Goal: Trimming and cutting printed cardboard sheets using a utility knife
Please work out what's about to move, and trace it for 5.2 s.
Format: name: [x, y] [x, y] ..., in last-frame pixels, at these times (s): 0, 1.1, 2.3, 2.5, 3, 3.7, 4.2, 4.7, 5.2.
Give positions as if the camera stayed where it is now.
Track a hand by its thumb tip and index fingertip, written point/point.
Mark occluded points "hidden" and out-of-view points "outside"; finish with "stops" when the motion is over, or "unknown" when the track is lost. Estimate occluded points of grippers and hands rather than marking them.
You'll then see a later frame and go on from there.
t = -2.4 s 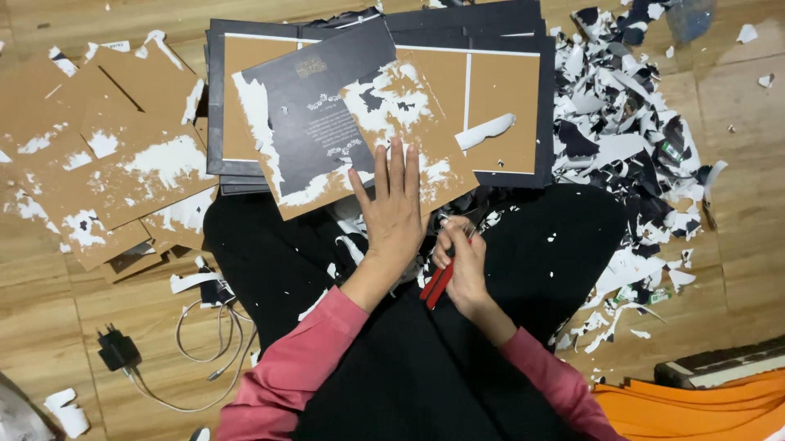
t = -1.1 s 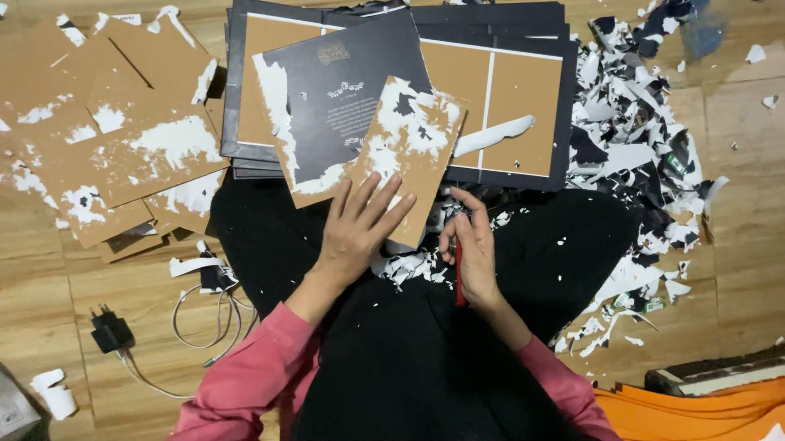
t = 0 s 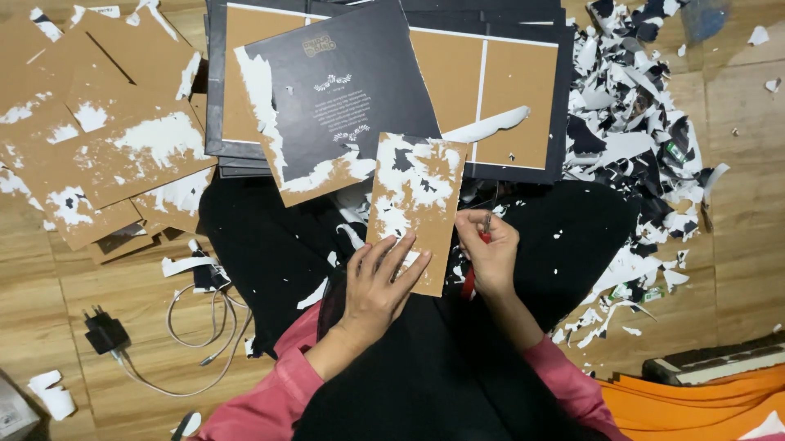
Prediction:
small brown cardboard panel with torn white paper: [415, 213] [417, 216] [415, 228] [415, 232] [420, 237] [401, 245] [411, 261] [403, 261] [403, 253]
red utility knife: [477, 257] [476, 253] [486, 240] [495, 224] [541, 222] [527, 216] [499, 217] [487, 243] [489, 245]
left hand: [415, 276]/[431, 253] [419, 281]/[433, 257] [405, 295]/[423, 274] [403, 298]/[423, 277] [351, 246]/[356, 235] [355, 257]/[361, 251] [372, 265]/[372, 265] [368, 272]/[369, 262] [360, 253]/[367, 243]
right hand: [458, 219]/[456, 217] [459, 219]/[458, 218] [455, 218]/[459, 211] [481, 201]/[474, 200] [525, 188]/[525, 175] [506, 193]/[507, 197] [479, 201]/[484, 208] [446, 227]/[462, 240] [460, 233]/[458, 228]

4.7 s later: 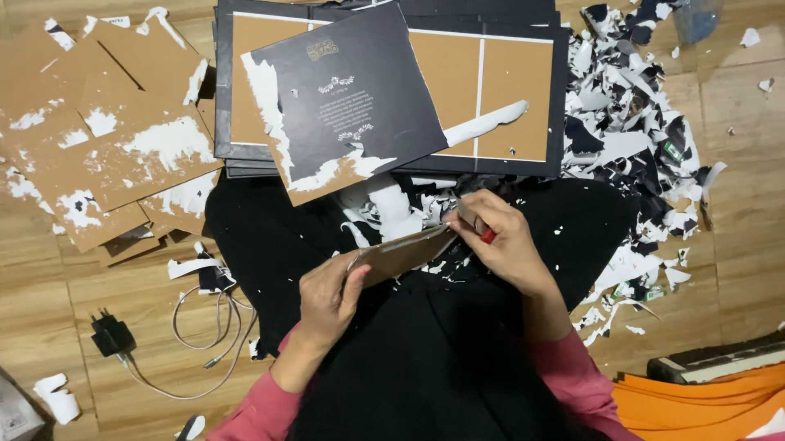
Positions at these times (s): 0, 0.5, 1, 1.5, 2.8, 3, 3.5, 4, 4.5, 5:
small brown cardboard panel with torn white paper: [405, 254] [404, 246] [385, 251] [380, 241] [369, 234] [364, 236] [369, 245] [371, 243] [362, 239] [383, 272]
red utility knife: [487, 234] [489, 237] [472, 246] [466, 236] [457, 221] [456, 227] [456, 218] [448, 232] [518, 203] [470, 246]
left hand: [371, 264]/[372, 255] [362, 245]/[370, 236] [351, 223]/[363, 222] [338, 218]/[348, 214] [331, 222]/[341, 217] [332, 221]/[342, 214] [334, 227]/[343, 221] [331, 224]/[340, 217] [295, 216]/[308, 215] [334, 240]/[345, 239]
right hand: [446, 220]/[463, 232] [460, 226]/[458, 221] [439, 263]/[461, 255] [433, 238]/[440, 228] [422, 221]/[450, 225] [436, 223]/[434, 221] [421, 231]/[428, 228] [414, 222]/[421, 215] [488, 177]/[489, 169] [431, 246]/[426, 251]

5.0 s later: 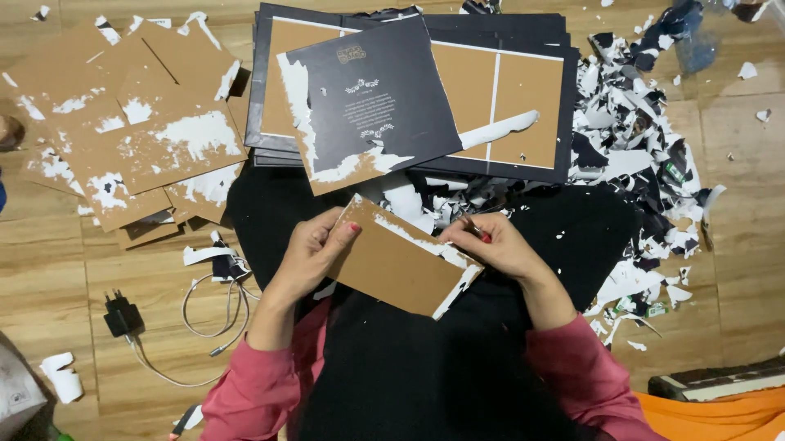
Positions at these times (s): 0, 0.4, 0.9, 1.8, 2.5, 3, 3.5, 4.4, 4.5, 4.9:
small brown cardboard panel with torn white paper: [399, 258] [385, 257] [385, 258] [362, 200] [441, 240] [439, 216] [400, 220] [374, 165] stops
red utility knife: [483, 236] [470, 243] [461, 248] [470, 242] [537, 208] [526, 214] [487, 241] [471, 218] [467, 215] [469, 205]
left hand: [355, 225]/[364, 226] [344, 226]/[355, 225] [342, 227]/[354, 228] [278, 184]/[296, 181] [426, 241]/[428, 251] [405, 189]/[409, 222] [400, 175]/[403, 159] [425, 116]/[430, 76] stops
right hand: [446, 235]/[441, 240] [429, 241]/[448, 240] [440, 235]/[437, 235] [446, 228]/[457, 241] [512, 190]/[517, 160] [507, 184]/[509, 185] [468, 216]/[466, 210] [456, 211]/[456, 174] [454, 208]/[453, 170] [457, 200]/[449, 167]

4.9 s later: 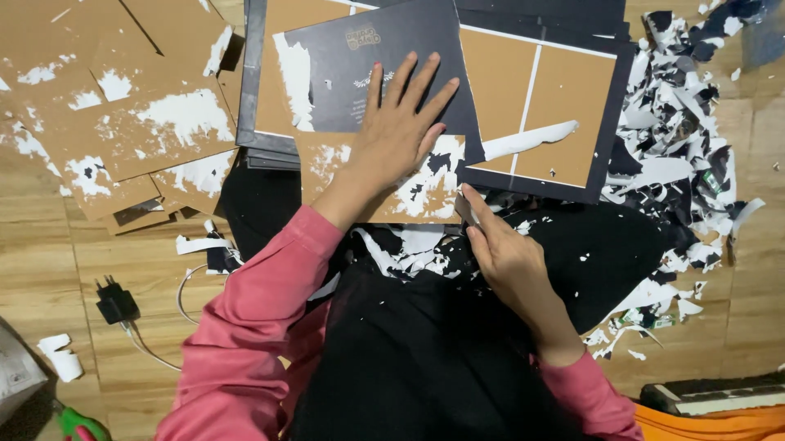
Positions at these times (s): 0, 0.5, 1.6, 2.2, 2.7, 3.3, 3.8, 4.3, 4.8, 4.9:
small brown cardboard panel with torn white paper: [381, 179] [383, 179] [377, 176] [376, 175] [374, 177] [371, 173] [372, 174] [373, 175] [371, 239] [380, 266]
red utility knife: [486, 235] [492, 234] [519, 252] [572, 229] [518, 250] [516, 238] [565, 231] [471, 258] [482, 254] [482, 259]
left hand: [444, 124]/[456, 80] [442, 122]/[458, 82] [449, 147]/[473, 115] [449, 147]/[475, 121] [448, 154]/[470, 122] [447, 157]/[470, 125] [451, 156]/[473, 125] [452, 184]/[427, 145] [436, 205]/[414, 205] [430, 221]/[408, 226]
right hand: [473, 229]/[468, 188] [482, 215]/[470, 181] [475, 237]/[457, 196] [612, 181]/[640, 142] [471, 233]/[454, 192] [472, 229]/[447, 191] [607, 176]/[628, 142] [463, 245]/[456, 215] [463, 248]/[469, 218] [454, 249]/[461, 235]

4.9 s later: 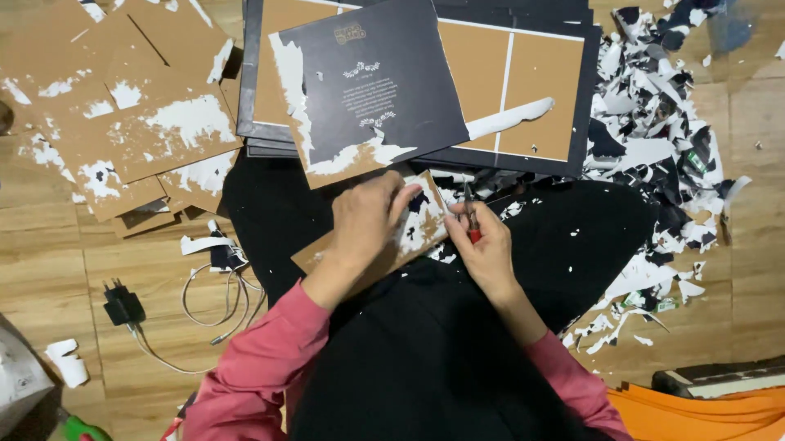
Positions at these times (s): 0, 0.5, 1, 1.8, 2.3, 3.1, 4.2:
small brown cardboard panel with torn white paper: [374, 240] [385, 256] [396, 261] [369, 257] [389, 273] [364, 240] [375, 263]
red utility knife: [472, 229] [464, 237] [478, 254] [495, 226] [482, 263] [478, 253] [471, 282]
left hand: [418, 190]/[398, 199] [422, 216]/[406, 226] [424, 218]/[414, 228] [383, 209]/[403, 224] [430, 217]/[427, 229] [409, 205]/[382, 208] [396, 224]/[376, 224]
right hand: [444, 222]/[451, 208] [453, 225]/[463, 233] [453, 251]/[453, 253] [458, 217]/[460, 188] [430, 244]/[432, 240] [461, 250]/[439, 213] [467, 258]/[440, 228]

